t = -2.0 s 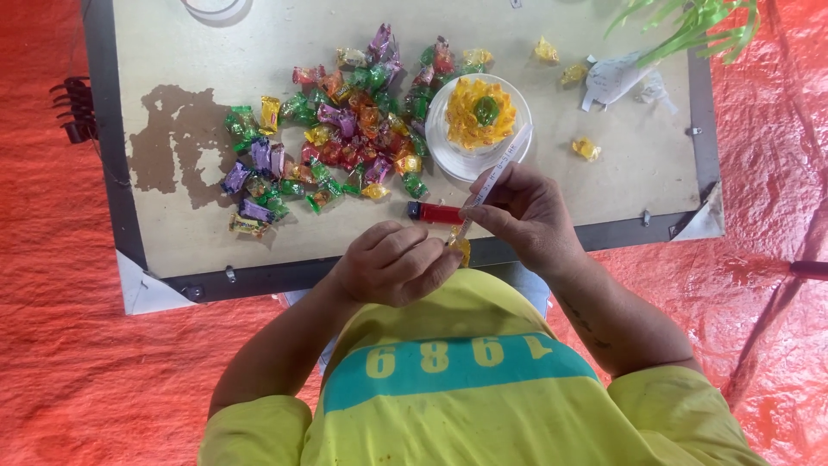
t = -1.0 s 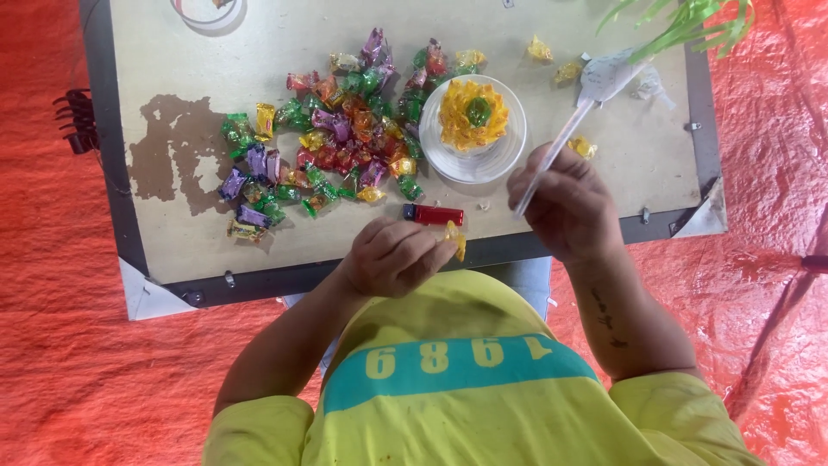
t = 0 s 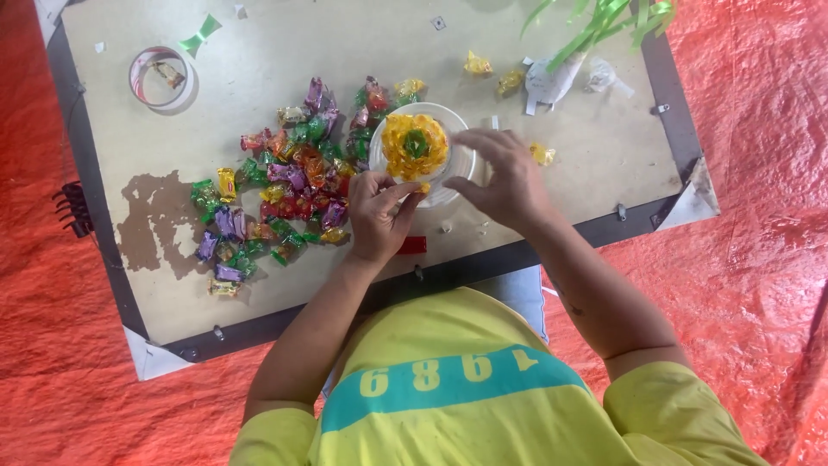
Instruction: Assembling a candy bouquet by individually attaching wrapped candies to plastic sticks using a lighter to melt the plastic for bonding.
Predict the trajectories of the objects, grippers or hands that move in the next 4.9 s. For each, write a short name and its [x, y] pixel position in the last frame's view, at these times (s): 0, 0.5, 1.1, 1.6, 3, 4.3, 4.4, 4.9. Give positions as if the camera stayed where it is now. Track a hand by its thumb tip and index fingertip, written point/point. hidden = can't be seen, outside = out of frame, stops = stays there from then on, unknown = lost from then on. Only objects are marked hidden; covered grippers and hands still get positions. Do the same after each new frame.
left hand: [424, 190]/[420, 188] [420, 186]/[416, 182] [421, 185]/[414, 182] [407, 171]/[390, 106] [420, 180]/[424, 135] [421, 184]/[423, 139] [421, 184]/[423, 139] [425, 178]/[425, 136]
right hand: [453, 175]/[456, 140] [432, 187]/[427, 177] [430, 185]/[426, 179] [430, 181]/[428, 177] [439, 177]/[439, 177] [445, 183]/[448, 176] stops

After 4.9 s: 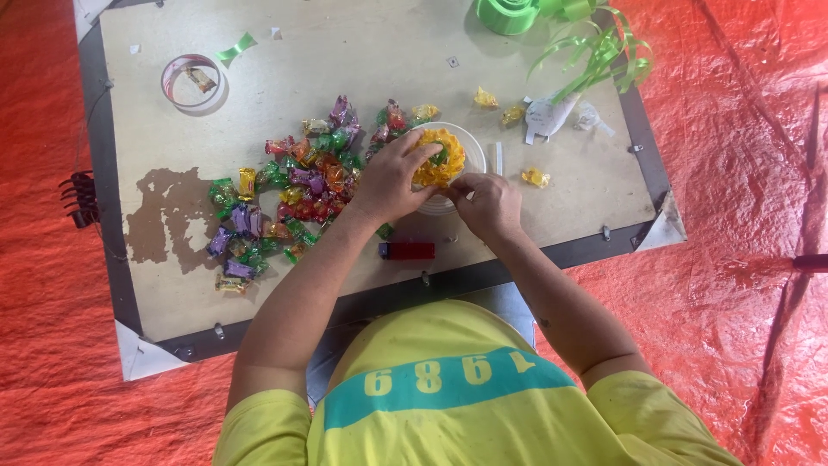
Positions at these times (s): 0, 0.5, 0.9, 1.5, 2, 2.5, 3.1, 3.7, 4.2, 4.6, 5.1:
red lighter: [408, 250] [408, 250] [408, 250] [408, 250] [408, 250] [408, 250] [427, 236] [442, 234] [444, 229] [436, 225] [425, 219]
orange wrapped candy: hidden hidden hidden hidden hidden hidden [315, 166] [327, 156] [326, 163] [371, 199] [376, 230]
red wrapped candy: hidden hidden hidden hidden hidden hidden hidden hidden [335, 186] [366, 215] [371, 239]
left hand: [434, 187]/[440, 148] [435, 186]/[440, 149] [436, 189]/[442, 144] [334, 198]/[334, 186] [357, 221]/[355, 214] [338, 224]/[340, 221] [334, 218]/[332, 219] [334, 177]/[334, 172] [319, 181]/[326, 181] [357, 212]/[358, 200] [364, 237]/[372, 218]
right hand: [453, 191]/[454, 190] [452, 190]/[452, 190] [454, 197]/[456, 192] [621, 168]/[616, 169] [598, 175]/[601, 173] [445, 240]/[447, 236] [427, 248]/[429, 227] [446, 241]/[452, 228] [463, 232]/[462, 226] [388, 222]/[388, 200] [370, 239]/[361, 237]

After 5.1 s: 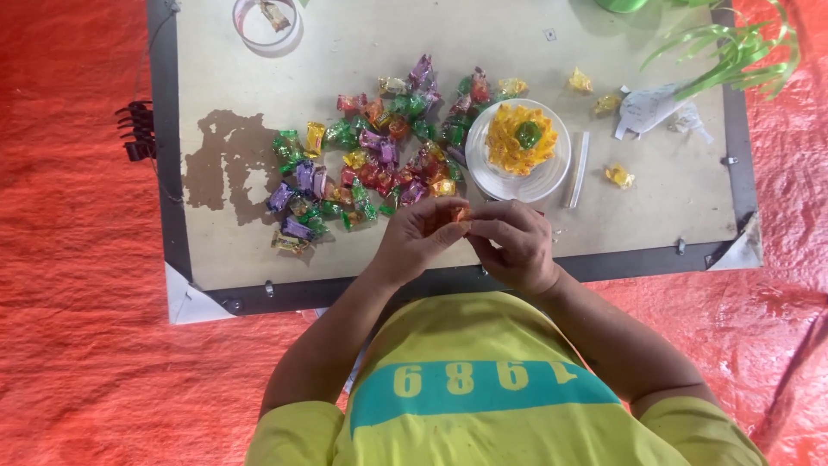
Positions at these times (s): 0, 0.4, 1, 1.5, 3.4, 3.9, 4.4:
orange wrapped candy: [461, 215] [425, 197] [412, 197] [403, 196] stops
red wrapped candy: [466, 227] [465, 233] [490, 220] [492, 242] [652, 148] [661, 169] [670, 170]
left hand: [457, 222]/[464, 202] [412, 190]/[428, 192] [438, 214]/[440, 202] [482, 236]/[482, 226] unknown
right hand: [468, 227]/[462, 224] [472, 234]/[469, 236] [487, 230]/[489, 227] [482, 246]/[489, 226] [652, 156]/[633, 179] [677, 171]/[677, 173] [685, 170]/[698, 167]

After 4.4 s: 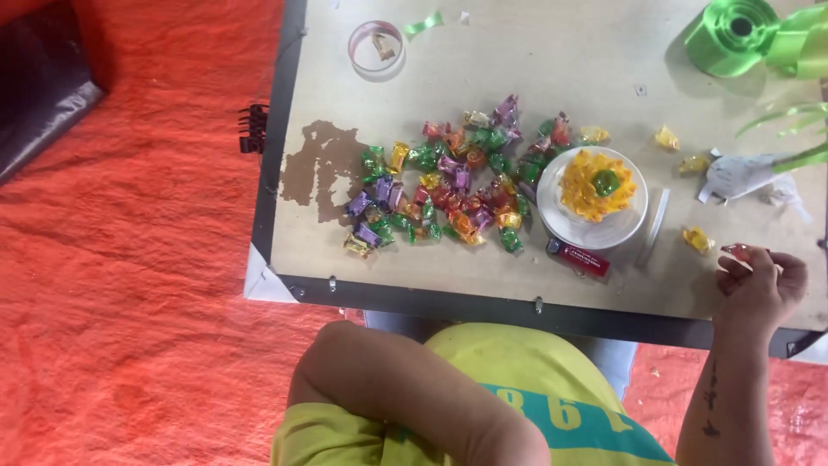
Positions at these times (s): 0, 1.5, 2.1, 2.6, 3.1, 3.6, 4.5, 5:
red wrapped candy: [739, 251] [698, 248] [714, 234] [701, 226] stops
yellow wrapped candy: hidden [434, 184] [438, 179] [459, 205] [479, 249] [452, 221] [451, 210] [451, 210]
red wrapped candy: hidden hidden [456, 178] [475, 207] [503, 238] [544, 225] [523, 241] [516, 250]
left hand: outside [433, 187]/[422, 189] [431, 185]/[434, 173] [451, 214]/[455, 197] [475, 256]/[491, 256] [458, 232]/[471, 226] [505, 258]/[503, 237] [495, 250]/[498, 244]
right hand: [758, 256]/[774, 255] [721, 243]/[713, 244] [724, 247]/[736, 238] [594, 262]/[597, 243] [517, 241]/[508, 226] [556, 238]/[560, 217] [525, 253]/[532, 233] [512, 263]/[520, 246]

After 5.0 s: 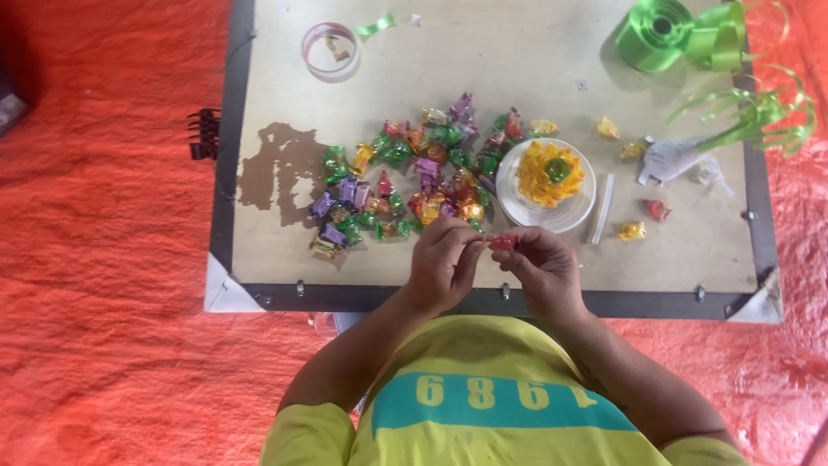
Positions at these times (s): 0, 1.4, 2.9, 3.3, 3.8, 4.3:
red wrapped candy: [502, 242] [511, 267] [516, 269] [635, 222] [661, 240] [665, 239]
left hand: [484, 243]/[486, 237] [498, 270]/[486, 292] [502, 267]/[495, 288] [498, 269]/[504, 258] [455, 249]/[458, 242] [400, 217]/[381, 181]
right hand: [497, 256]/[503, 238] [513, 264]/[499, 276] [512, 269]/[514, 282] [630, 232]/[635, 223] [648, 237]/[668, 225] [654, 242]/[669, 230]

